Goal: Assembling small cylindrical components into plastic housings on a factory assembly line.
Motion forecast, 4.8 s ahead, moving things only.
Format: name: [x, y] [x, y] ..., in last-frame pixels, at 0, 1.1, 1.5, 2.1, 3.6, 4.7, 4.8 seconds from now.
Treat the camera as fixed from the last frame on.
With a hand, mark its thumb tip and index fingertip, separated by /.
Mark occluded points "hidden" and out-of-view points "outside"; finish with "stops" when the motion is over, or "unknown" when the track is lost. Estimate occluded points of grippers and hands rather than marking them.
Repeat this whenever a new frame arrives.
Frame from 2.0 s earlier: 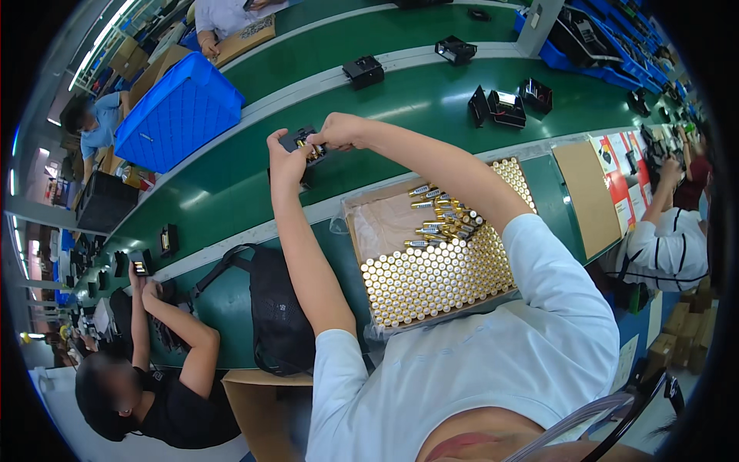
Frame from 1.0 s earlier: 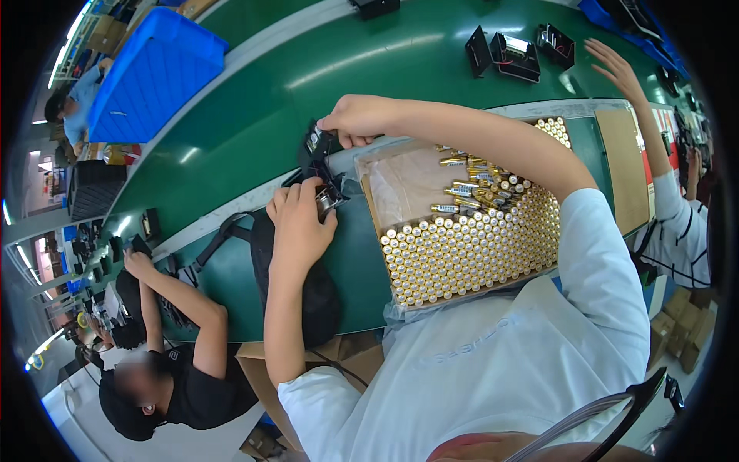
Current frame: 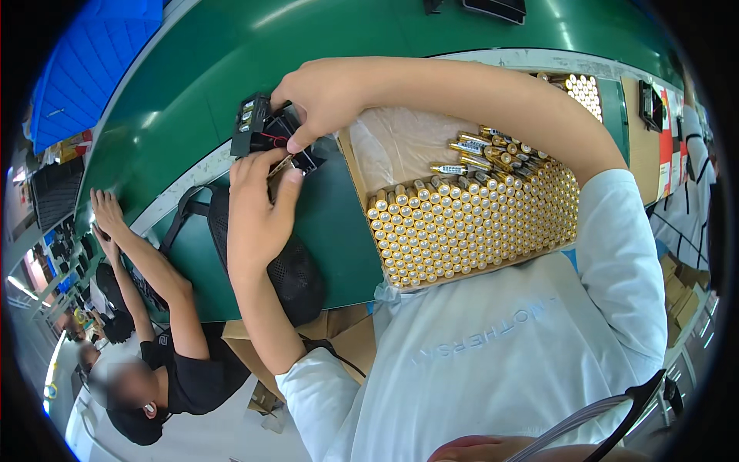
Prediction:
black plastic housing with wired battery holder: [273, 136] [266, 139] [264, 143] [260, 152] [263, 146] [256, 157] [261, 154]
black plastic housing with wired battery holder: [487, 8] [487, 8] [487, 8] [315, 6] [479, 253] stops
left hand: [296, 178]/[286, 161] [282, 173]/[280, 167] [283, 175]/[279, 168] [284, 183]/[279, 172] [285, 180]/[279, 169] [300, 215]/[286, 185] [299, 206]/[286, 177]
right hand: [302, 146]/[286, 121] [292, 151]/[286, 119] [291, 153]/[285, 119] [293, 65]/[280, 38] [317, 150]/[311, 144] [316, 148]/[312, 152] [320, 145]/[316, 148]

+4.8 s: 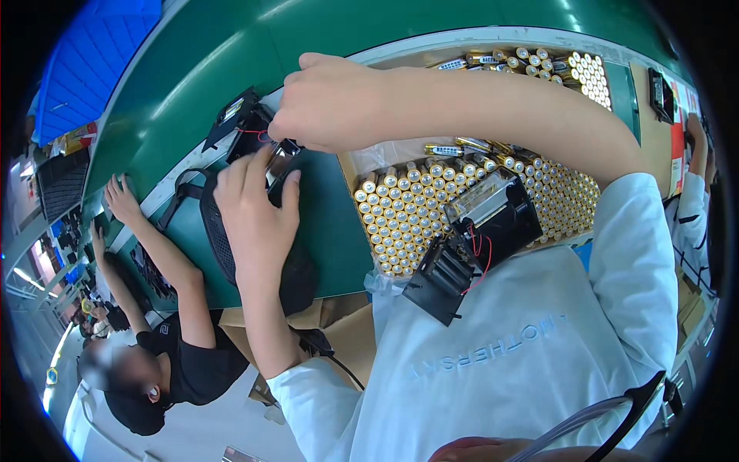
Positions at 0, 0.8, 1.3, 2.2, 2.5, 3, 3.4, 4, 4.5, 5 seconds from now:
black plastic housing with wired battery holder: [254, 135] [255, 128] [260, 116] [180, 124] stops
black plastic housing with wired battery holder: [476, 240] [476, 240] [476, 240] [452, 160] outside outside outside outside outside outside
handful of gold AA batteries: hidden hidden hidden hidden hidden hidden [443, 86] [427, 92] outside outside
left hand: [292, 187]/[279, 158] [287, 172]/[280, 150] [276, 145]/[279, 135] [404, 227]/[415, 210] outside outside outside outside outside outside
right hand: [313, 124]/[309, 128] [312, 124]/[307, 125] [359, 133]/[342, 130] [490, 123]/[432, 68] outside [465, 68]/[464, 65] [465, 87]/[451, 73] [439, 78]/[439, 63] outside outside

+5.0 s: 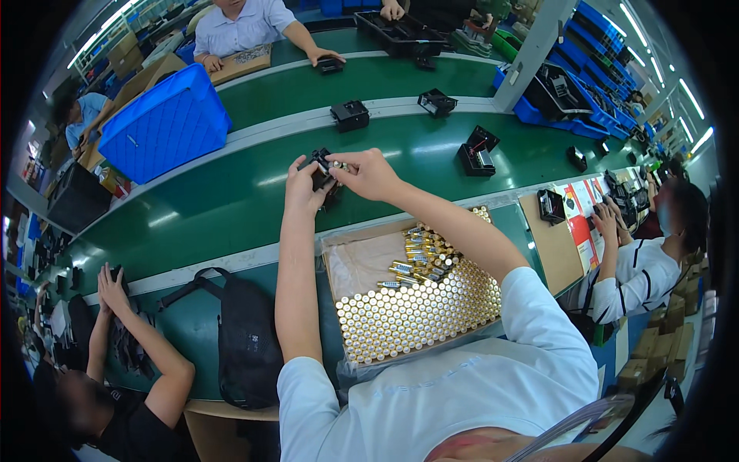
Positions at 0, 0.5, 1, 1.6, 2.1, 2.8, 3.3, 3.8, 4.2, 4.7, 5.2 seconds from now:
black plastic housing with wired battery holder: [320, 176] [319, 170] [311, 173] [185, 229] stops
black plastic housing with wired battery holder: [477, 152] [477, 152] [477, 152] [432, 162] [383, 192] [344, 192] [345, 189] [343, 188] [330, 185] [338, 177] [344, 175]
handful of gold AA batteries: [338, 166] [325, 168] [319, 166] [277, 185] [231, 209] [231, 209] [231, 209] [231, 209] [231, 209] [231, 209] hidden
handful of gold AA batteries: hidden hidden hidden hidden hidden [397, 269] [393, 265] [351, 184] [336, 180] [346, 171] [347, 168]
left hand: [315, 160]/[304, 154] [320, 159]/[304, 152] [328, 170]/[302, 149] [283, 169]/[264, 143] [335, 169]/[343, 139] [328, 163]/[311, 143] [341, 166]/[329, 153] [345, 154]/[340, 149] [334, 160]/[321, 155] [352, 171]/[327, 149] [349, 176]/[320, 147]
right hand: [339, 172]/[332, 162] [336, 160]/[328, 150] [324, 156]/[344, 166] [439, 143]/[441, 134] [369, 169]/[360, 169] [409, 275]/[409, 261] [398, 270]/[401, 256] [353, 168]/[362, 169] [352, 181]/[351, 170] [341, 159]/[347, 137] [336, 159]/[349, 155]

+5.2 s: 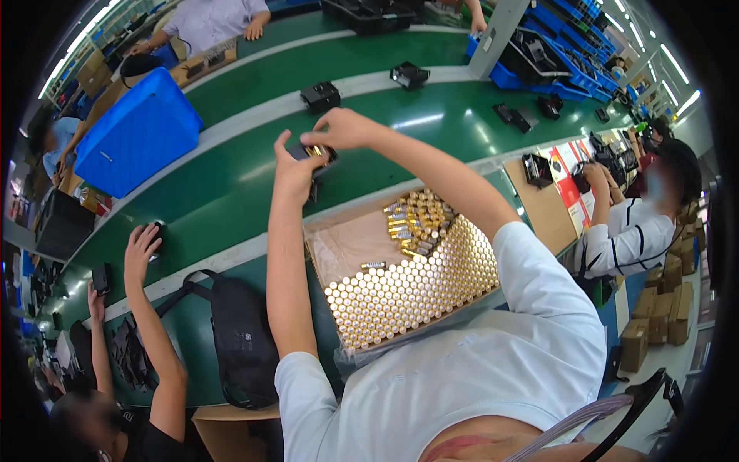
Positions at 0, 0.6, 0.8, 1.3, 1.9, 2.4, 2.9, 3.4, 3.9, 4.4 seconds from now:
black plastic housing with wired battery holder: [312, 158] [290, 173] [294, 175] [215, 213] stops
black plastic housing with wired battery holder: [514, 117] [514, 117] [514, 117] [514, 117] [514, 117] [514, 117] [514, 117] [514, 117] [523, 116] [449, 110]
handful of gold AA batteries: [315, 151] [290, 165] [299, 172] hidden hidden [248, 195] stops
handful of gold AA batteries: hidden hidden hidden [359, 252] [391, 212] [386, 218] [402, 225] [428, 238] [558, 217] [558, 227]
left hand: [322, 159]/[289, 134] [284, 158]/[262, 145] [270, 160]/[245, 149] [286, 154]/[265, 139] unknown
right hand: [307, 144]/[321, 138] [334, 207]/[339, 203] [371, 255]/[371, 247] [372, 254]/[375, 243] [408, 230]/[412, 220] [403, 231]/[400, 226] [395, 238]/[389, 234] [447, 238]/[450, 231] [552, 227]/[556, 204] [537, 233]/[544, 204]

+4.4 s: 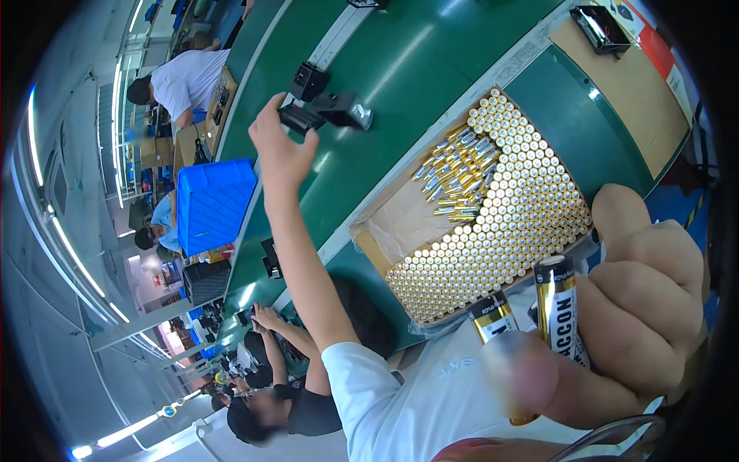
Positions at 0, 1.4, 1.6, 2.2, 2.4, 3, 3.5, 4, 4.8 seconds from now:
black plastic housing with wired battery holder: [327, 113] [277, 237] [267, 248] [267, 245] [261, 252] [249, 267] [286, 235] [232, 321] [232, 321]
black plastic housing with wired battery holder: [357, 120] [357, 120] [357, 120] [357, 120] [357, 120] [357, 120] [357, 120] [304, 190] [260, 290]
handful of gold AA batteries: [531, 323] [249, 266] [243, 282] [239, 294] [234, 291] [252, 255] [237, 295] [227, 322] [227, 322]
left hand: [312, 132]/[288, 96] [309, 151]/[310, 141] [305, 150]/[306, 142] [318, 145]/[308, 142] [321, 147]/[309, 142] [333, 150]/[301, 144] [309, 174]/[288, 176] [320, 153]/[301, 149] [338, 136]/[326, 120]
right hand: [477, 330]/[490, 286] [315, 151]/[332, 138] [316, 159]/[328, 147] [333, 162]/[323, 148] [321, 148]/[308, 132] [312, 142]/[340, 140] [378, 27]/[361, 26] [373, 64]/[365, 60] [441, 167]/[437, 148]

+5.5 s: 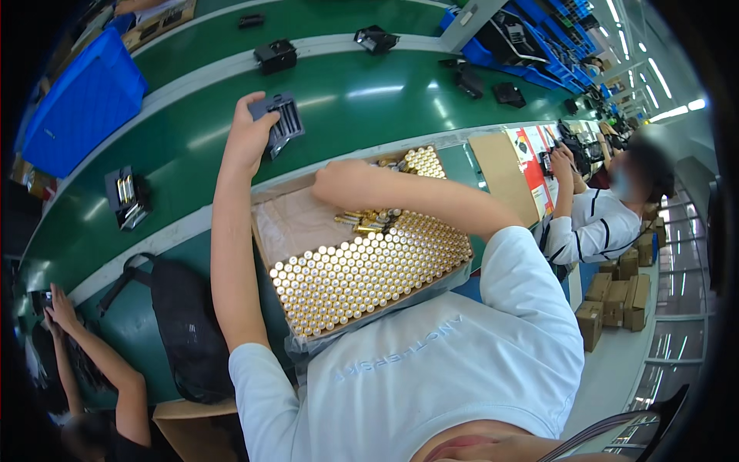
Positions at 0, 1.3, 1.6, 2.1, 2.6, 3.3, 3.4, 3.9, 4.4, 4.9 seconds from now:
black plastic housing with wired battery holder: [278, 122] [228, 130] [219, 124] [221, 113] [233, 118] [198, 155] [170, 166] stops
black plastic housing with wired battery holder: [464, 77] [464, 77] [464, 77] [464, 77] [464, 77] [375, 79] [366, 79] [277, 115] [284, 123] [275, 125]
handful of gold AA batteries: hidden [262, 122] [255, 111] [242, 107] [249, 112] [178, 151] [166, 160] stops
left hand: [274, 114]/[265, 96] [248, 107]/[231, 100] [247, 109]/[233, 99] [262, 111]/[238, 97] [262, 126]/[235, 95] [192, 121]/[177, 110] [210, 113]/[200, 102] [248, 97]/[248, 92] [268, 111]/[263, 101] [263, 111]/[259, 101]
right hand: [341, 196]/[339, 190] [278, 124]/[276, 124] [270, 116]/[274, 113] [258, 94]/[264, 85] [257, 108]/[278, 123] [357, 70]/[358, 64] [350, 76]/[350, 70] [295, 132]/[292, 121] [354, 214]/[358, 197] [345, 221]/[350, 200]

